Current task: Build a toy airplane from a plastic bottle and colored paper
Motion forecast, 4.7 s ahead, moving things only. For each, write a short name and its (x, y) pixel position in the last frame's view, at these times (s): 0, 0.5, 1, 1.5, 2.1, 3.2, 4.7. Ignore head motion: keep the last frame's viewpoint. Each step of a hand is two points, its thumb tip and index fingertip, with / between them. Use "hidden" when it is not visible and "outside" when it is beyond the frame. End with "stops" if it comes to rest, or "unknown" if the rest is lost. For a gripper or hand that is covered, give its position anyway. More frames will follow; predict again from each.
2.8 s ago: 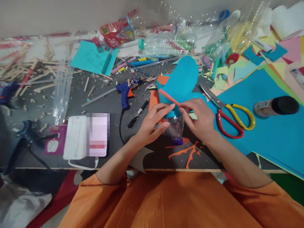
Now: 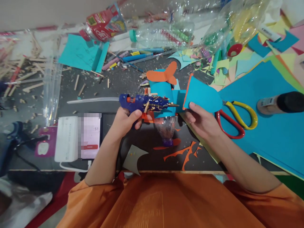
left hand: (142, 111)/(143, 118) (147, 113)/(146, 119) (149, 114)/(147, 119) (148, 113)/(145, 119) (147, 112)/(144, 120) (147, 110)/(143, 117) (145, 108)/(139, 118)
right hand: (188, 102)/(193, 115) (188, 103)/(194, 114) (187, 103)/(193, 115) (187, 104)/(192, 116) (186, 105)/(191, 118) (183, 107)/(190, 123) (182, 109)/(190, 125)

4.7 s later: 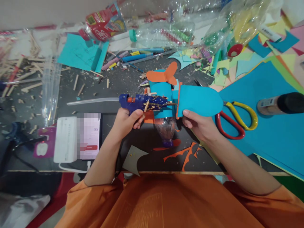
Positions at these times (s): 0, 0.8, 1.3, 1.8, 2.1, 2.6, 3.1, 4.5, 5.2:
blue hot glue gun with orange trigger: (140, 102) (138, 101) (137, 100) (136, 100) (135, 100) (134, 99) (134, 99) (130, 98) (130, 97)
left hand: (145, 109)/(138, 119) (144, 108)/(138, 118) (143, 106)/(137, 118) (143, 105)/(135, 117) (143, 106)/(135, 115) (140, 105)/(140, 113) (139, 104)/(138, 113) (137, 103)/(137, 109) (137, 101)/(135, 111)

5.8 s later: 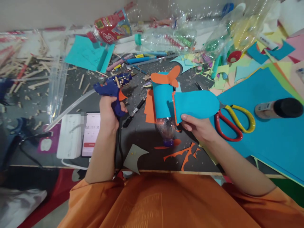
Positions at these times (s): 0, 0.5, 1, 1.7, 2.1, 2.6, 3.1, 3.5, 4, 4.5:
blue paper wing with orange tab: (196, 105) (196, 103) (181, 119) (125, 92) (122, 98) (113, 98) (126, 99) (131, 100) (134, 100) (135, 101)
left hand: (117, 94)/(115, 95) (111, 87)/(100, 85) (169, 113)/(164, 119) (133, 93)/(122, 100) (128, 95)/(121, 102) (116, 95)/(113, 98) (132, 97)/(126, 102) (140, 99)/(133, 101) (141, 101)/(137, 99) (141, 102)/(137, 96)
right hand: (179, 114)/(191, 129) (184, 110)/(192, 120) (177, 134)/(188, 140) (179, 112)/(180, 126) (180, 107)/(185, 118) (184, 106)/(188, 118) (184, 103)/(182, 104) (185, 104)/(183, 100) (184, 105)/(182, 97) unknown

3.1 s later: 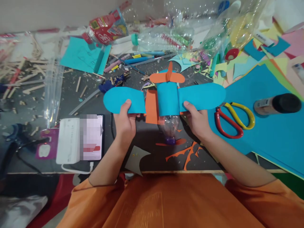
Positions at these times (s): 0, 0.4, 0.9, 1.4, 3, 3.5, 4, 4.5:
blue paper wing with orange tab: (125, 101) (131, 101) (134, 102) (135, 102) (135, 102) (136, 102) (135, 102) (134, 104)
left hand: (131, 98)/(126, 103) (139, 100)/(133, 103) (141, 102)/(137, 100) (141, 103)/(136, 97) (146, 105)/(141, 99) (151, 108)/(145, 106) (154, 109)/(149, 104) (154, 110)/(146, 100)
right hand: (183, 102)/(182, 104) (185, 103)/(183, 100) (184, 104)/(182, 97) unknown

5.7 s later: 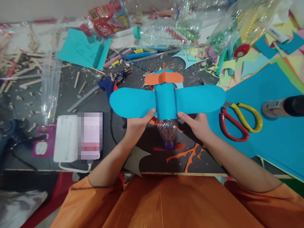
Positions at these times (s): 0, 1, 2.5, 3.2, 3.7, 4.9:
left hand: (158, 109)/(143, 96) (158, 109)/(145, 96) (155, 111)/(151, 110) (156, 110)/(153, 114) (156, 111)/(153, 113) (157, 109)/(150, 122)
right hand: (177, 113)/(178, 120) (177, 113)/(173, 106) (178, 113)/(174, 119) (178, 113)/(172, 115) (177, 113)/(172, 114) (180, 106)/(182, 120)

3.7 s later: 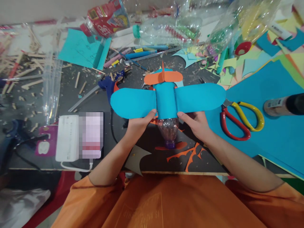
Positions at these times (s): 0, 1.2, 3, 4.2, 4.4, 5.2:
blue paper wing with orange tab: (134, 103) (136, 105) (137, 105) (141, 95) (139, 95) (176, 115)
plastic bottle airplane body: (167, 103) (169, 103) hidden (172, 94) (170, 95) (190, 90)
left hand: (156, 110)/(153, 112) (157, 109)/(151, 121) (157, 108)/(153, 122) (128, 93)/(128, 101) (113, 92)/(128, 99) (151, 109)/(151, 97)
right hand: (177, 112)/(173, 113) (180, 105)/(182, 119) unknown

